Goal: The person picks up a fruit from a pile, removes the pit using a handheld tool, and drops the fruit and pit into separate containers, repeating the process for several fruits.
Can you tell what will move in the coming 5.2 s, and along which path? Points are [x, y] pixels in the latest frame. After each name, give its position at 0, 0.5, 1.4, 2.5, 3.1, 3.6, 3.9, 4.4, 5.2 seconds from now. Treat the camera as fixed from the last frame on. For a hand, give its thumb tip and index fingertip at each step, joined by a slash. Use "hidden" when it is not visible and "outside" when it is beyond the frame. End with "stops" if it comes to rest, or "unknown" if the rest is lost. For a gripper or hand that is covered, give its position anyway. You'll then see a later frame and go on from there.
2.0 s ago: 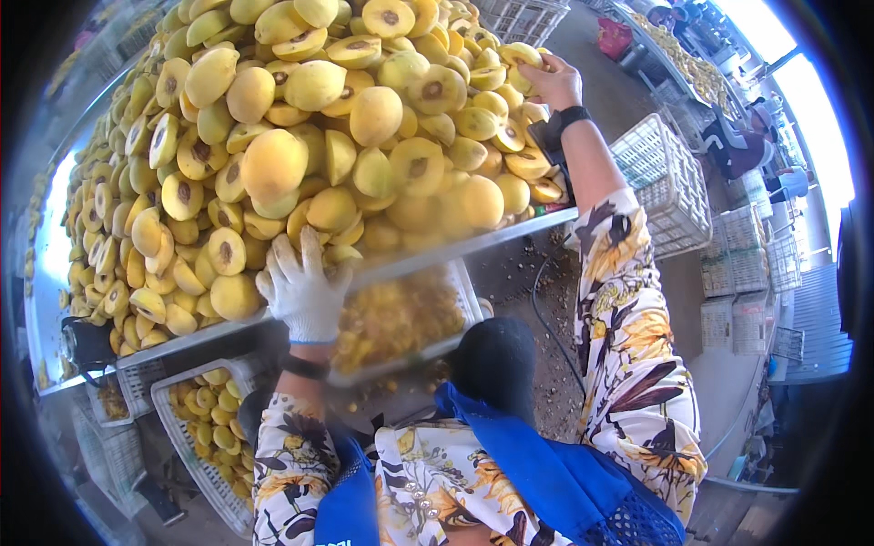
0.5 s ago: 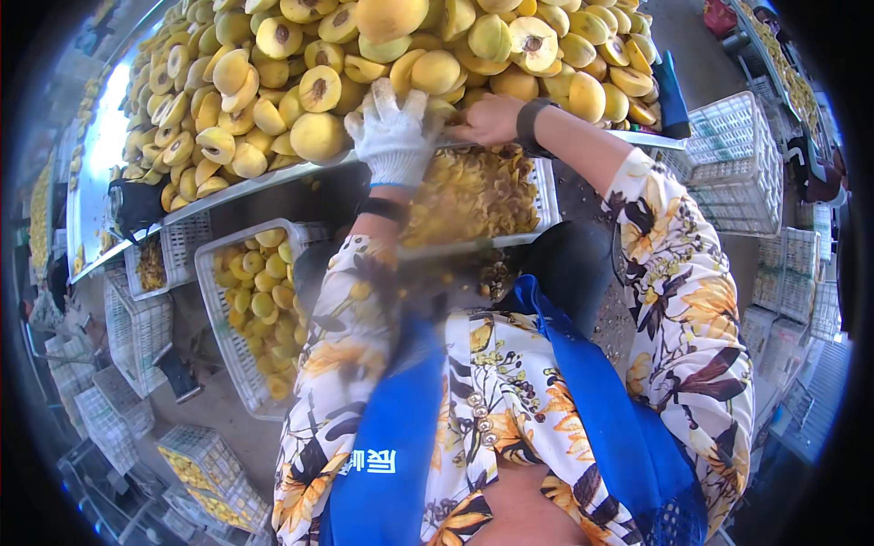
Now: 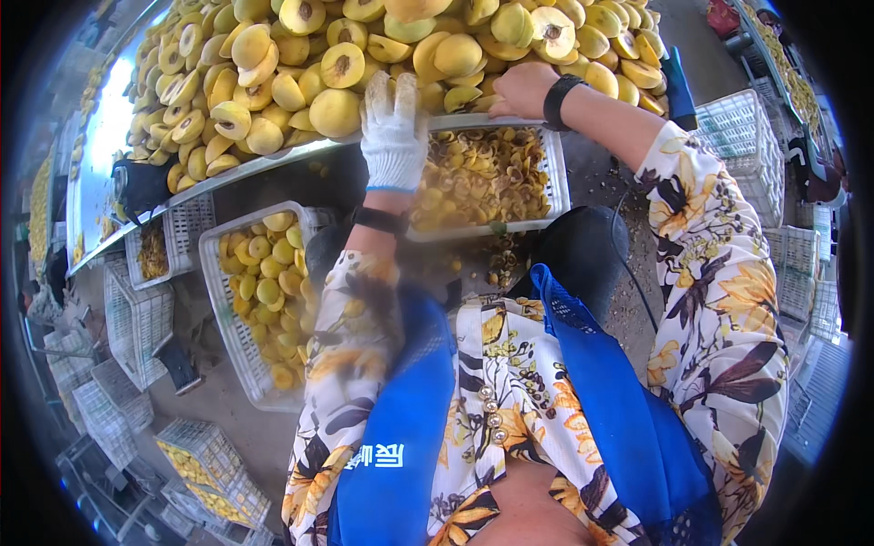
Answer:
wooden-handled pitting tool: hidden [510, 67] [473, 160] [444, 196] [452, 195] [492, 159] [462, 167] [460, 164] [427, 170]
yellow peach half: hidden [385, 94] [439, 166] [430, 173] [454, 162] [396, 147] hidden hidden hidden
yellow peach half: [336, 112] [336, 112] [336, 112] [336, 112] [336, 112] [336, 112] [336, 112] [318, 104] [414, 146]
left hand: [427, 109]/[411, 74] [408, 102]/[386, 94] [416, 151]/[428, 140] [408, 144]/[421, 141] [450, 128]/[450, 133] [342, 133]/[366, 137] [305, 178]/[267, 167] [319, 94]/[307, 83] [397, 130]/[401, 121]
right hand: [490, 112]/[512, 96] [520, 96]/[533, 102] [467, 182]/[478, 173] [452, 223]/[461, 212] [449, 215]/[454, 213] [456, 182]/[458, 188] [453, 184]/[468, 178] [451, 183]/[465, 176] [440, 200]/[449, 189]

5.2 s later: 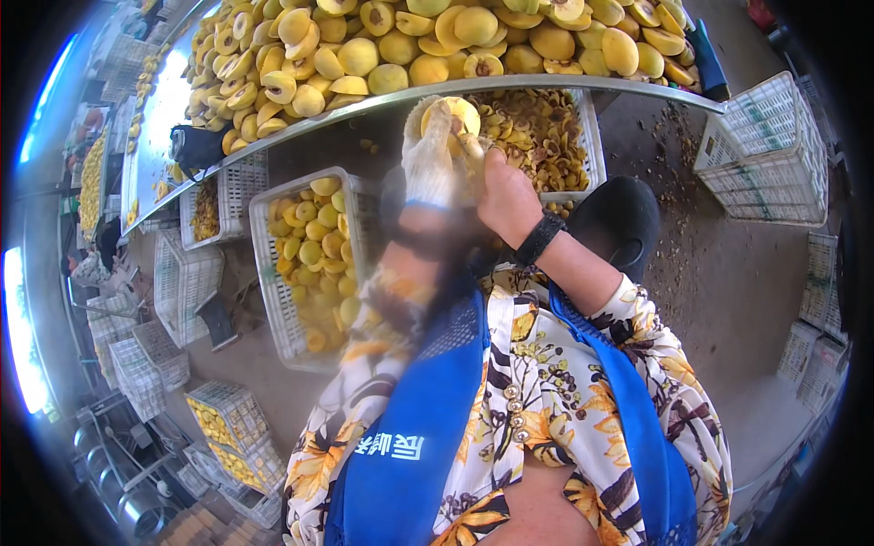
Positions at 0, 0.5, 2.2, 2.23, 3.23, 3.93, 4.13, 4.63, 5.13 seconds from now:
wooden-handled pitting tool: [471, 147] [458, 165] [461, 62] [472, 60] [448, 138] [440, 147] [443, 144] [439, 161] [452, 161]
yellow peach half: [453, 119] [446, 135] hidden hidden hidden hidden hidden hidden hidden
yellow peach half: hidden hidden [425, 88] [429, 84] [429, 125] [433, 127] [438, 126] [435, 133] [452, 125]
left hand: [439, 105]/[444, 97] [430, 109]/[435, 108] [402, 98]/[398, 72] [406, 95]/[398, 68] [398, 103]/[413, 96] [405, 101]/[416, 97] [417, 95]/[427, 93] [415, 104]/[421, 104] [439, 96]/[440, 97]
right hand: [484, 179]/[493, 168] [454, 192]/[455, 191] [436, 94]/[448, 63] [440, 93]/[451, 65] [468, 160]/[473, 153] [461, 178]/[464, 165] [464, 177]/[467, 162] [447, 185]/[452, 169] [448, 192]/[449, 185]

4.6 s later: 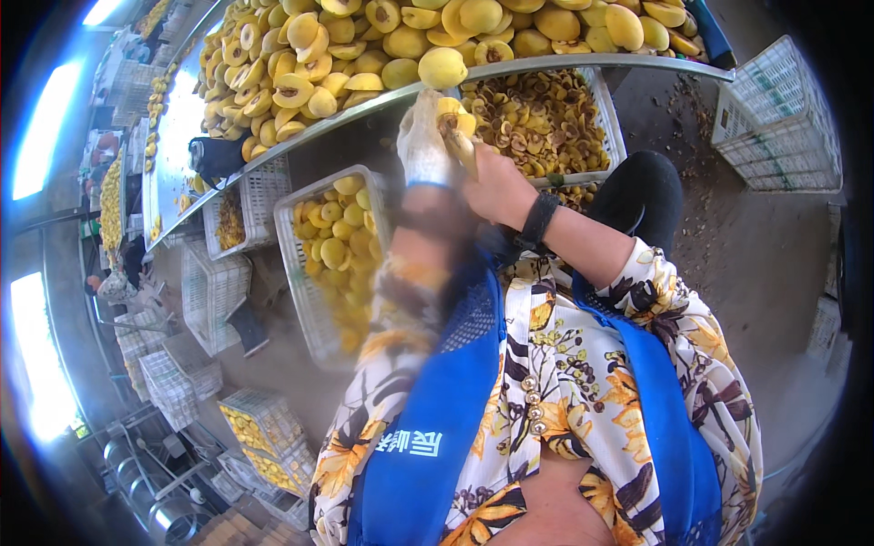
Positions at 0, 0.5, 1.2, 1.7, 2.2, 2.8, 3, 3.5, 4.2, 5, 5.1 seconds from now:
wooden-handled pitting tool: [462, 147] [474, 146] [498, 151] [501, 154] [516, 136] [509, 124] [488, 87] [483, 116] [482, 149] stops
yellow peach half: [455, 119] [471, 111] [498, 115] [501, 118] [414, 128] hidden hidden hidden hidden hidden hidden
yellow peach half: hidden hidden hidden hidden hidden [292, 82] [409, 91] [454, 133] [469, 127] [474, 124] [481, 122]
left hand: [432, 92]/[438, 92] [456, 84]/[456, 85] [490, 85]/[494, 88] [498, 87]/[500, 90] [411, 106]/[413, 109] [315, 74]/[277, 64] [425, 101]/[398, 43] [445, 107]/[457, 113] [446, 101]/[458, 98] [453, 95]/[459, 96] [460, 96]/[471, 94]
right hand: [471, 170]/[475, 154] [473, 176]/[473, 171] [489, 179]/[487, 171] [496, 178]/[492, 169] [510, 157]/[515, 156] [498, 146]/[506, 122] [465, 108]/[484, 77] [478, 132]/[493, 117] [493, 171]/[500, 156] [475, 187]/[472, 177] [474, 192]/[472, 179]

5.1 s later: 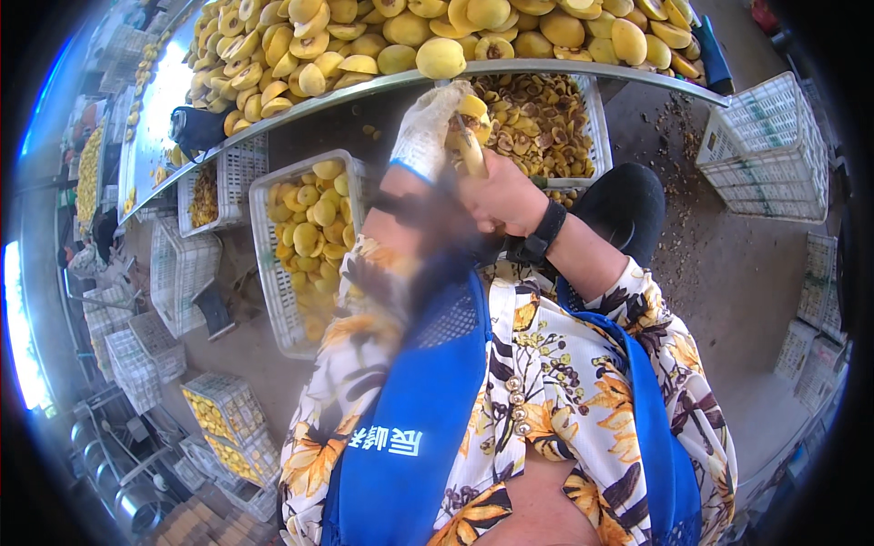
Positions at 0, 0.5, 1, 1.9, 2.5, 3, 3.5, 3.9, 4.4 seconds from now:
wooden-handled pitting tool: [471, 150] [462, 148] [472, 146] [489, 150] [442, 97] [445, 137] [446, 147] [448, 170] [505, 124]
yellow peach half: hidden hidden hidden hidden [391, 110] [421, 121] [430, 125] [436, 133] hidden
left hand: [455, 88]/[465, 88] [442, 72]/[456, 81] [464, 82]/[469, 86] [301, 126]/[275, 122] [372, 95]/[376, 83] [391, 105]/[411, 102] [394, 106]/[414, 102] [414, 103]/[426, 102] [321, 189]/[302, 185]
right hand: [458, 186]/[456, 172] [452, 189]/[454, 176] [466, 172]/[460, 165] [479, 171]/[489, 161] [428, 123]/[444, 88] [440, 158]/[455, 133] [455, 171]/[464, 153] [441, 196]/[445, 191] [497, 140]/[497, 143]

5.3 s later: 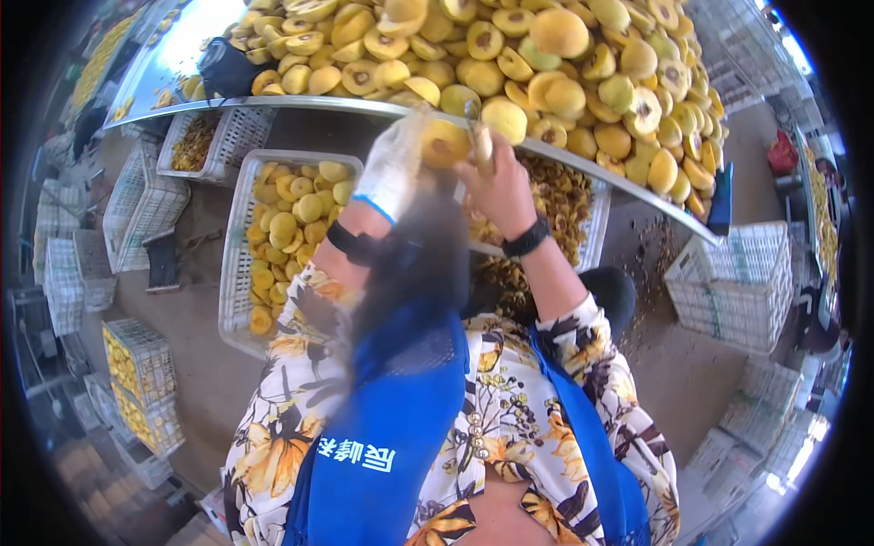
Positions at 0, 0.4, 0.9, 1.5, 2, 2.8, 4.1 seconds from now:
wooden-handled pitting tool: [481, 139] [505, 175] [509, 176] [486, 209] [536, 213] [491, 209] [510, 185]
yellow peach half: [441, 143] [473, 164] [486, 178] [491, 178] [468, 174] hidden hidden
yellow peach half: hidden hidden hidden hidden hidden [404, 55] [487, 160]
left hand: [419, 116]/[429, 120] [472, 153]/[461, 128] [464, 146]/[484, 147] [485, 149]/[488, 148] [453, 162]/[455, 158] [434, 66]/[427, 58] [471, 122]/[487, 132]
right hand: [465, 168]/[490, 141] [490, 190]/[510, 176] [494, 188]/[511, 177] [482, 227]/[490, 213] [526, 222]/[509, 226] [481, 221]/[495, 209] [498, 196]/[520, 193]

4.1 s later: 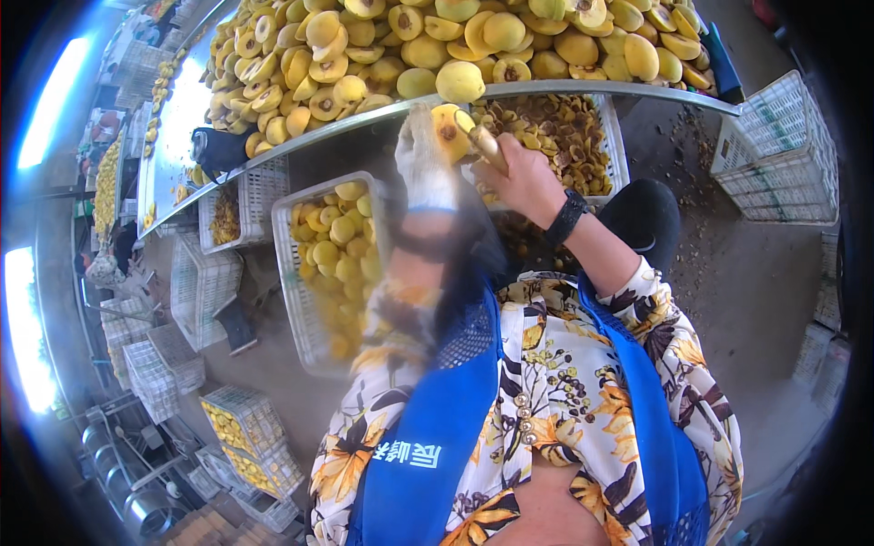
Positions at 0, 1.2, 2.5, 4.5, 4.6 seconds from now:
wooden-handled pitting tool: [485, 143] [549, 143] [509, 125] [457, 183] [467, 180]
yellow peach half: hidden hidden [436, 106] [455, 146] [447, 144]
left hand: [412, 105]/[438, 105] [324, 185]/[316, 188] [440, 102]/[442, 78] [419, 116]/[433, 114] [409, 114]/[430, 112]
right hand: [477, 160]/[500, 146] [539, 148]/[535, 156] [495, 145]/[501, 129] [465, 215]/[453, 209] [469, 209]/[456, 204]

